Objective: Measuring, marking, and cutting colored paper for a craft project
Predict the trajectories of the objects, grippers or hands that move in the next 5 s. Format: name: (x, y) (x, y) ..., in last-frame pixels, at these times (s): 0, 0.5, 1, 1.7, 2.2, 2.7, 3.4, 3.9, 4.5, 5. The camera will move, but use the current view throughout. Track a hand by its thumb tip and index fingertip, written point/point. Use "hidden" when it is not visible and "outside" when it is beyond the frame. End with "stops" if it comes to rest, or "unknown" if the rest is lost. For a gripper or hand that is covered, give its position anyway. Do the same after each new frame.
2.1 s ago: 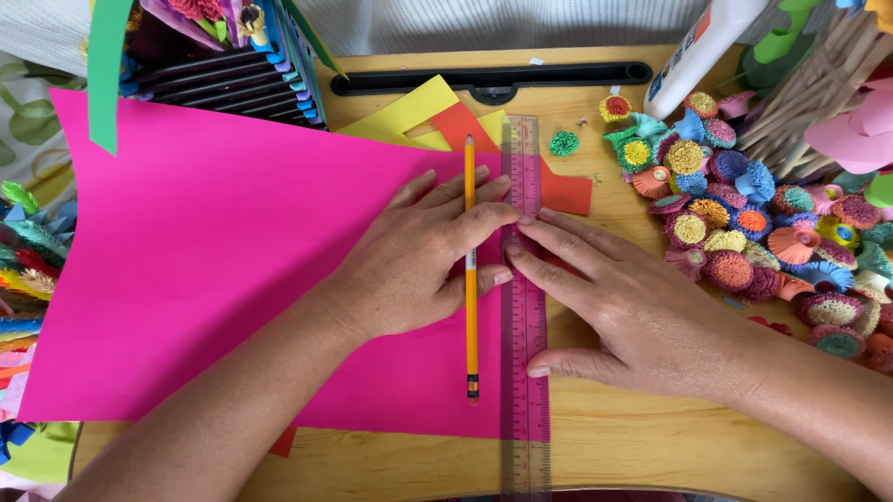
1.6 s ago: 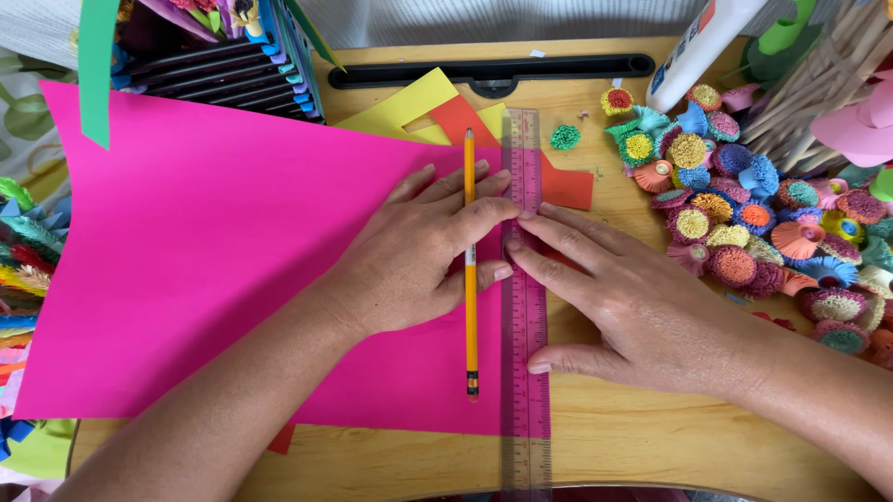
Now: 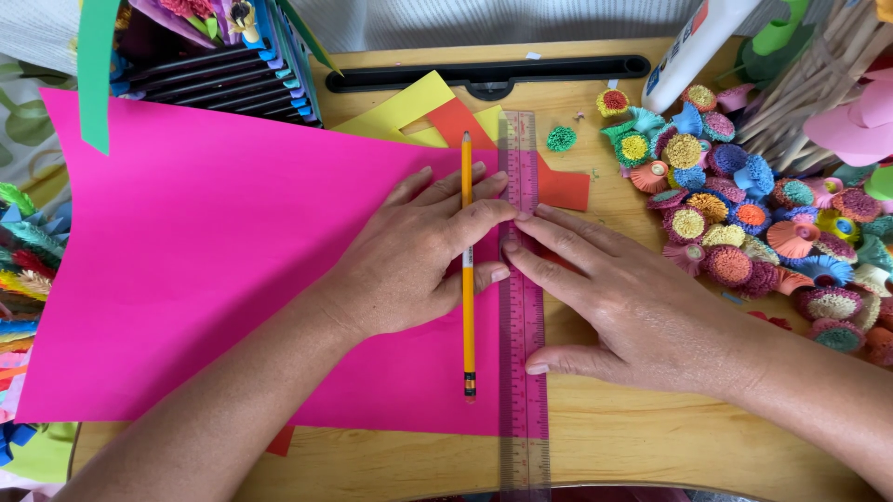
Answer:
large pink paper sheet: (262, 265) (262, 265) (262, 265) (262, 265) (262, 265) (262, 265) (262, 265) (262, 265) (262, 265) (311, 281)
yellow pencil: (467, 265) (470, 263) (410, 221) (426, 185) (435, 185) (447, 195) (426, 403) outside outside (137, 242)
clear plastic ruler: (522, 305) (530, 307) (542, 304) (541, 300) (542, 306) (549, 314) (547, 320) (534, 313) (543, 323) (584, 357)
left hand: (508, 272)/(519, 211) (511, 271)/(521, 210) (465, 172)/(482, 134) (482, 152)/(484, 162) (482, 155)/(483, 166) (488, 162)/(486, 174) (484, 350)/(479, 371) (472, 489)/outside (355, 477)/(378, 437) (136, 263)/(95, 253)
right hand: (525, 373)/(508, 248) (525, 373)/(511, 247) (526, 377)/(511, 247) (528, 376)/(515, 247) (527, 379)/(519, 242) (526, 379)/(519, 242) (527, 377)/(518, 244) (533, 375)/(519, 244) (536, 385)/(524, 246) (561, 417)/(536, 310)

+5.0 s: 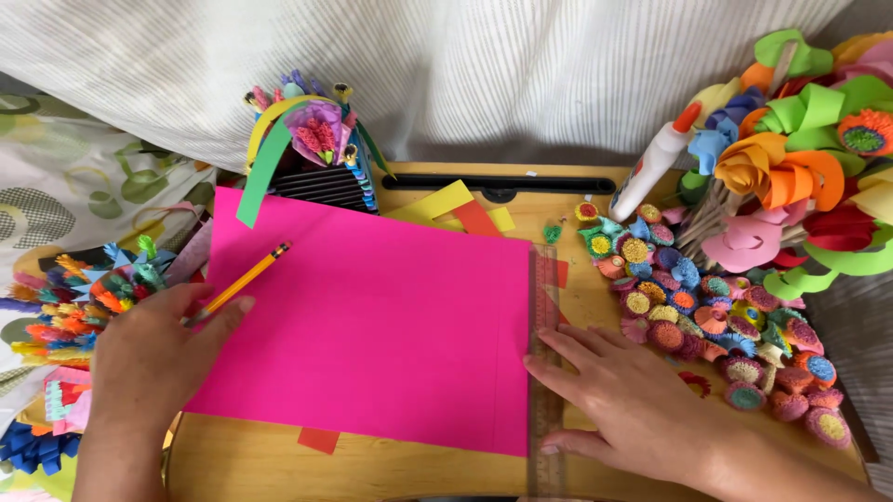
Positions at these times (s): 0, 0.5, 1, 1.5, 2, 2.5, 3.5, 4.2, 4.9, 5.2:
large pink paper sheet: (357, 326) (374, 326) (377, 336) (325, 307) (376, 242) (473, 250) (459, 259) (463, 245) (461, 273) (458, 278)
yellow pencil: (234, 287) (208, 243) (181, 243) (66, 253) outside (331, 317) (365, 385) stops
clear plastic ruler: (546, 379) (554, 393) (554, 407) (551, 422) stops
teal-handled scissors: hidden hidden hidden hidden hidden (285, 278) (288, 288) (248, 406) (513, 478) (514, 460)
left hand: (245, 302)/(210, 293) (238, 273)/(219, 259) (209, 256)/(197, 266) (148, 262)/(140, 253) (107, 135)/(134, 153) (339, 310)/(349, 269) (288, 315)/(274, 260) (224, 439)/(235, 445) outside/(497, 493) outside/(488, 469)
right hand: (540, 446)/(524, 360) (537, 413)/(538, 351) (539, 383)/(537, 338) (538, 371)/(529, 315) (572, 326)/(560, 276) (578, 305)/(579, 256) (562, 360)/(543, 279) (565, 367)/(546, 273) (562, 390)/(550, 282) (569, 394)/(547, 317)

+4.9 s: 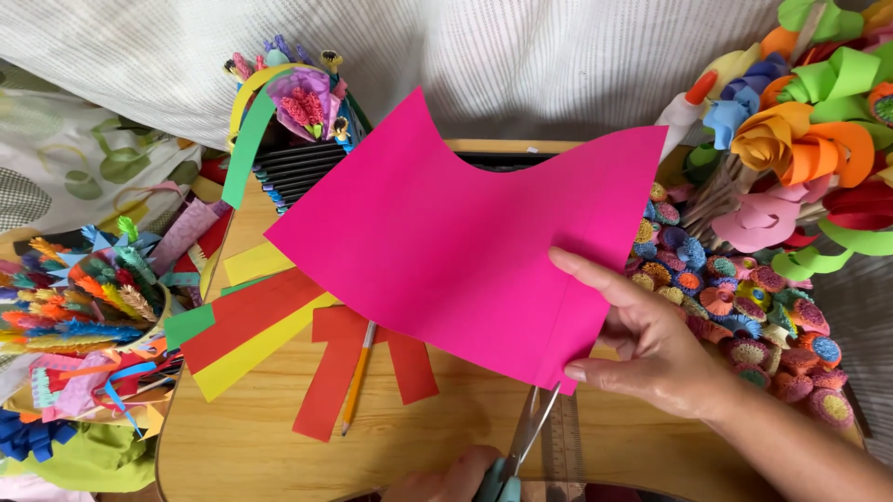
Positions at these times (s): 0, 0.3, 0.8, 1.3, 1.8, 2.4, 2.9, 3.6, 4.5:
large pink paper sheet: (460, 251) (458, 257) (458, 259) (458, 259) (456, 260) (455, 260) (452, 261) (451, 258) (458, 272)
teal-handled scissors: (513, 457) (515, 440) (519, 430) (521, 427) (521, 426) (518, 424) (515, 427) (515, 425) (521, 423)
left hand: (527, 488)/(497, 472) (482, 493)/(488, 448) (531, 495)/(500, 433) (487, 481)/(499, 427) (542, 490)/(501, 430) (535, 485)/(503, 445) (506, 489)/(508, 440) (542, 481)/(505, 445) (527, 491)/(524, 438)
right hand: (565, 371)/(554, 259) (572, 375)/(551, 296) (570, 382)/(555, 296) (572, 382)/(557, 297) (571, 381)/(556, 297) (571, 380)/(554, 293) (567, 378)/(551, 292) (564, 377)/(548, 293) (576, 373)/(559, 285)

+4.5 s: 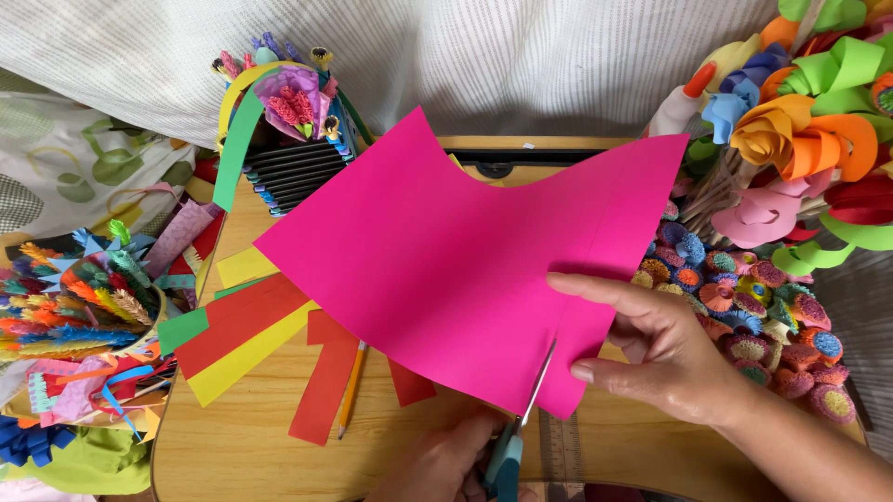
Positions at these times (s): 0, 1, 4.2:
large pink paper sheet: (453, 272) (452, 276) (452, 313)

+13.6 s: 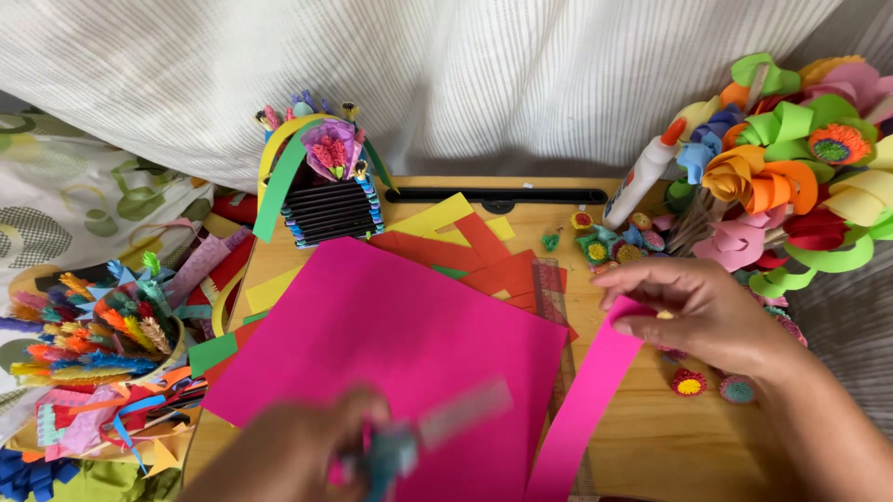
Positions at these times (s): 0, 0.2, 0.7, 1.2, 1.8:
teal-handled scissors: (407, 443) (398, 281) (392, 275) (380, 276) (380, 276)
narrow pink paper strip: (586, 402) (568, 333) (548, 321) (581, 296) (542, 322)
left hand: (359, 485)/(375, 428) (381, 330)/(377, 287) (360, 311)/(350, 306) (496, 321)/(489, 317) (498, 305)/(496, 305)
right hand: (627, 330)/(594, 287) (620, 284)/(616, 241) (614, 258)/(622, 226) (669, 255)/(684, 241) (572, 341)/(558, 326)

